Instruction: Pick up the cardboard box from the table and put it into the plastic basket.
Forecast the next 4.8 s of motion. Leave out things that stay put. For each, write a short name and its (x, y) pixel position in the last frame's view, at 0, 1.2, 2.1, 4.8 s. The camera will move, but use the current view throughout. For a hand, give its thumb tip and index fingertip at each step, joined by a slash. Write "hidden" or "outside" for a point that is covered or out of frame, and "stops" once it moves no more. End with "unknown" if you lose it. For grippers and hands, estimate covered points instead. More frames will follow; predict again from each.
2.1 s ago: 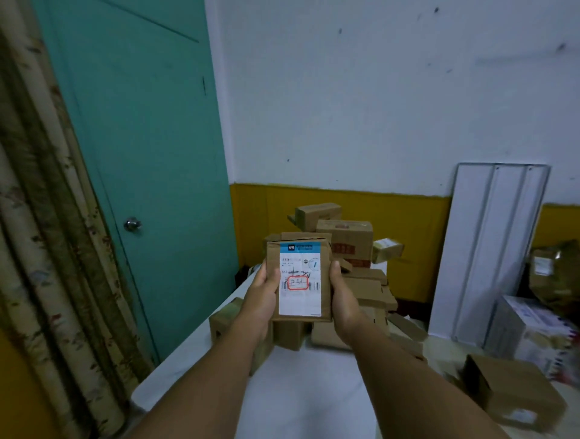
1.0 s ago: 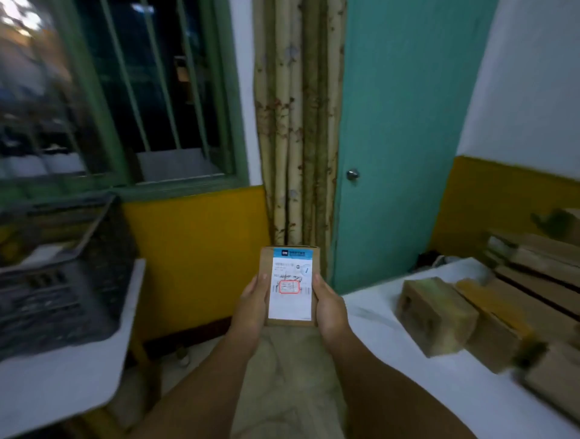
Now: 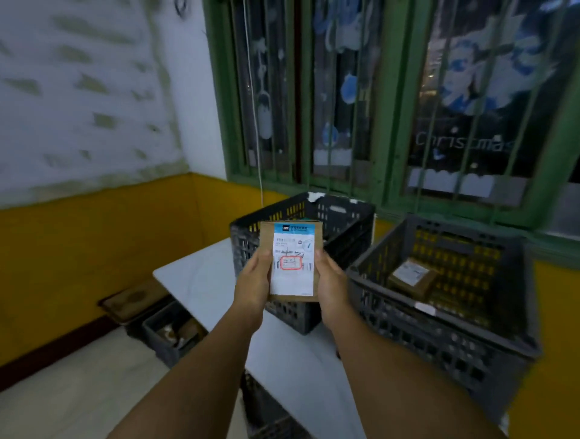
small cardboard box with blue-topped label: (292, 261) (295, 187) (322, 217) (290, 209)
left hand: (268, 248)/(281, 250) (294, 188)/(300, 190) (326, 225)/(329, 235) (400, 212)/(408, 216)
right hand: (315, 253)/(308, 247) (314, 193)/(315, 193) (336, 224)/(342, 233) (412, 216)/(426, 230)

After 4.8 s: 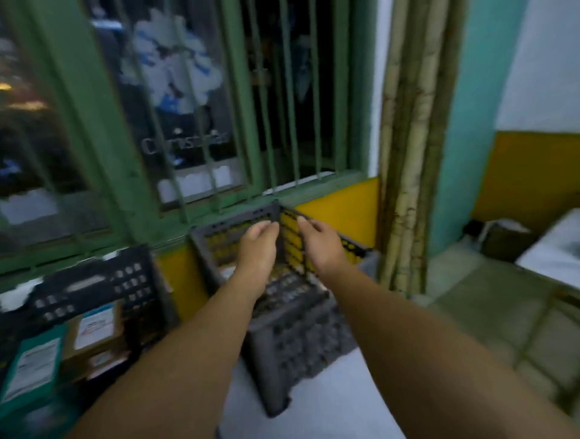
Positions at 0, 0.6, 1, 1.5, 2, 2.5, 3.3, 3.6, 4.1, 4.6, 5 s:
left hand: (279, 222)/(279, 222) outside outside outside outside outside outside outside outside outside outside
right hand: (296, 218)/(300, 225) outside outside outside outside outside outside outside outside outside outside

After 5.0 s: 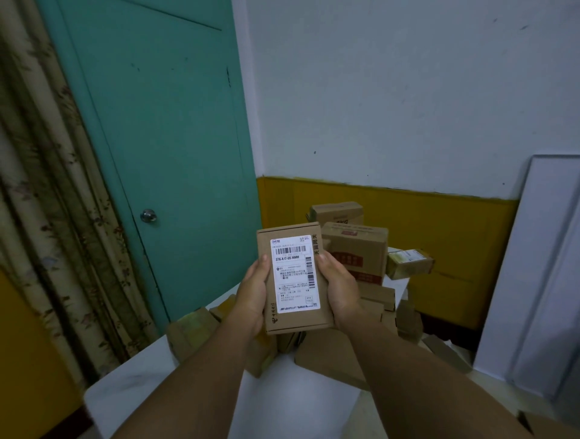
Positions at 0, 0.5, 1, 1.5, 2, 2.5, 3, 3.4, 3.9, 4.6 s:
cardboard box with white label and black print: (295, 278) (286, 296) (150, 350) hidden hidden hidden hidden hidden hidden hidden
left hand: (267, 257)/(277, 257) (258, 272)/(263, 274) (107, 335)/(125, 327) unknown
right hand: (314, 253)/(314, 249) (304, 271)/(301, 269) (173, 318)/(170, 315) outside unknown

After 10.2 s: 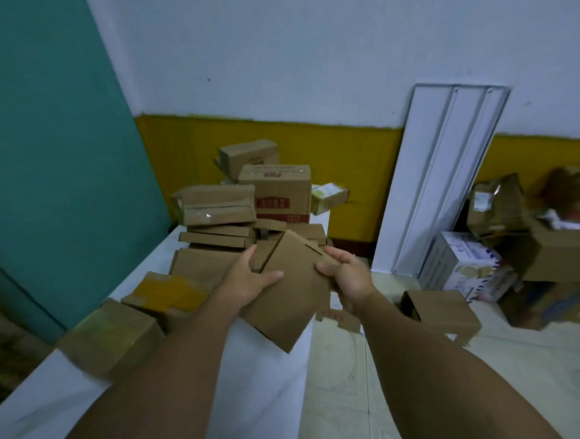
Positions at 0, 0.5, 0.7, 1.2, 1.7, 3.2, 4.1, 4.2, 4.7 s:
flat cardboard box with red-stamped white label: (287, 290) (299, 235) (302, 227) (317, 214) (320, 206) (304, 184) (120, 295) (7, 362) hidden
left hand: (283, 271)/(255, 245) (284, 253)/(281, 223) (271, 233)/(278, 205) (293, 227)/(283, 202) (295, 233)/(286, 214) (272, 195)/(272, 182) (34, 330)/(64, 318) outside unknown
right hand: (315, 265)/(321, 249) (327, 224)/(311, 231) (332, 232)/(322, 230) (346, 223)/(340, 212) (347, 211)/(351, 198) (340, 190)/(338, 177) (166, 277)/(151, 280) (68, 331)/(52, 343) unknown

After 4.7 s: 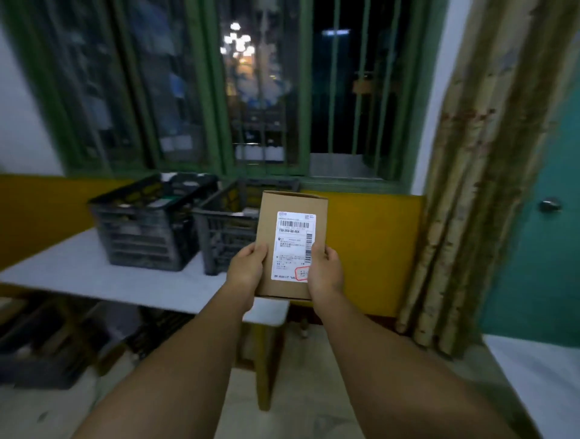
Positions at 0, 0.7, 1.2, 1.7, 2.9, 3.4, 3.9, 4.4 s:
flat cardboard box with red-stamped white label: (290, 245) (84, 209) (107, 165) (139, 172) hidden hidden (137, 201) (128, 192)
left hand: (259, 242)/(263, 243) (52, 209)/(65, 213) (91, 166)/(99, 169) (144, 179)/(148, 182) unknown
right hand: (317, 240)/(310, 246) (106, 203)/(104, 205) (125, 167)/(127, 169) (164, 180)/(171, 189) unknown

